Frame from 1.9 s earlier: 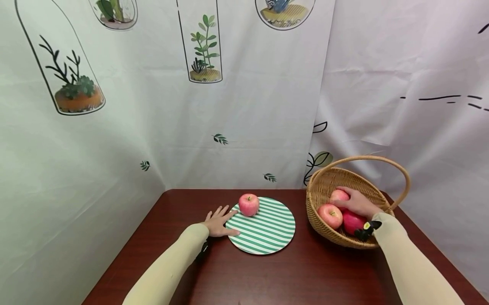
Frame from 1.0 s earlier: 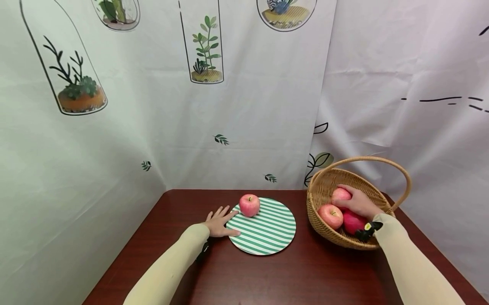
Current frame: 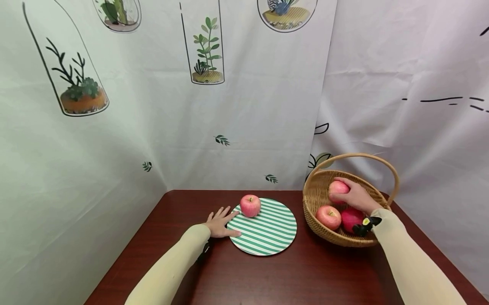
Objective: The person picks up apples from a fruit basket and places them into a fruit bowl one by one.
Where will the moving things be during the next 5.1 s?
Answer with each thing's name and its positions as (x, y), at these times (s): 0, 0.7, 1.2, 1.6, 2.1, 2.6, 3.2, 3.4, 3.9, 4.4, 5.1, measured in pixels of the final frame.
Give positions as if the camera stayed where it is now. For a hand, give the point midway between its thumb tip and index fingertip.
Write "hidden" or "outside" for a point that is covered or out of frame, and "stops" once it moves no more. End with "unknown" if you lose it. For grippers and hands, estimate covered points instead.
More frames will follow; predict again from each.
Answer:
pink apple: (338, 191) (338, 188) (338, 186) (337, 184) (338, 184) (337, 183) (337, 185) (337, 187) (334, 191) (326, 198) (312, 206)
right hand: (331, 188) (329, 184) (329, 182) (328, 180) (329, 180) (327, 180) (326, 183) (325, 185) (323, 190) (315, 198) (300, 206)

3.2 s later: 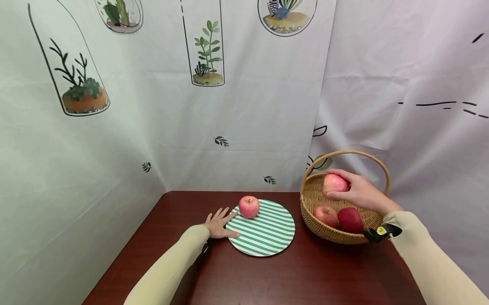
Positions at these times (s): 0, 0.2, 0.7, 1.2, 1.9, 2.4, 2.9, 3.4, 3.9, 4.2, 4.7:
pink apple: (335, 186) (335, 188) (332, 192) (325, 199) (311, 207) (301, 210) (291, 213) (282, 214) (278, 215) (276, 215) (273, 211)
right hand: (325, 184) (324, 186) (321, 191) (313, 198) (299, 207) (289, 210) (278, 214) (270, 214) (267, 215) (266, 215) (264, 210)

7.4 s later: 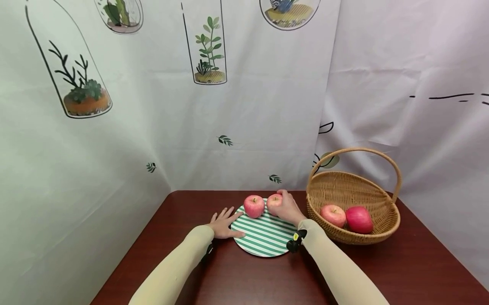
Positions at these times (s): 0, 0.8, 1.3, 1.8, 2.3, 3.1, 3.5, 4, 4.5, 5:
right hand: (271, 200) (272, 200) (273, 199) (266, 204) (268, 210) (309, 202) (326, 191) (334, 185) (338, 181) (343, 188)

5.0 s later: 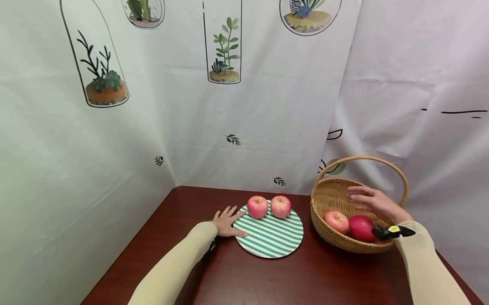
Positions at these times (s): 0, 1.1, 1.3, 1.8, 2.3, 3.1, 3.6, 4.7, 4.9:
dark red apple: (361, 229) (361, 229) (361, 229) (361, 229) (364, 233) (364, 228) (366, 221) (362, 214) (362, 214)
right hand: (349, 194) (353, 215) (353, 218) (353, 223) (353, 228) (354, 223) (356, 215) (354, 207) (353, 206)

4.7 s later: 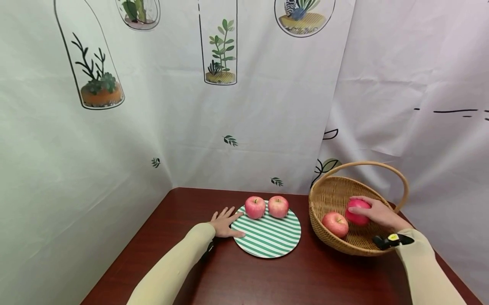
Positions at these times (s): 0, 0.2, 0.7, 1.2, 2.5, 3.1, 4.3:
dark red apple: (358, 213) (359, 212) (357, 210) (356, 206) (345, 199) (331, 199) (299, 210)
right hand: (350, 206) (350, 205) (349, 203) (347, 199) (332, 197) (317, 200) (289, 217)

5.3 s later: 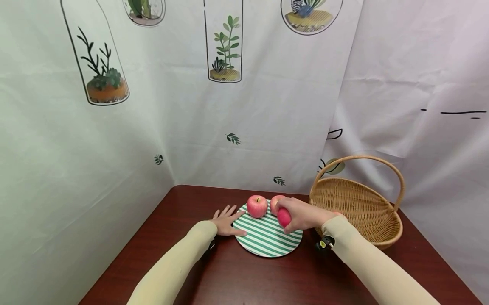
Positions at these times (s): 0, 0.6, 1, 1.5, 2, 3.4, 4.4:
right hand: (277, 226) (274, 231) (272, 233) (271, 234) (271, 231) (275, 229) (283, 215)

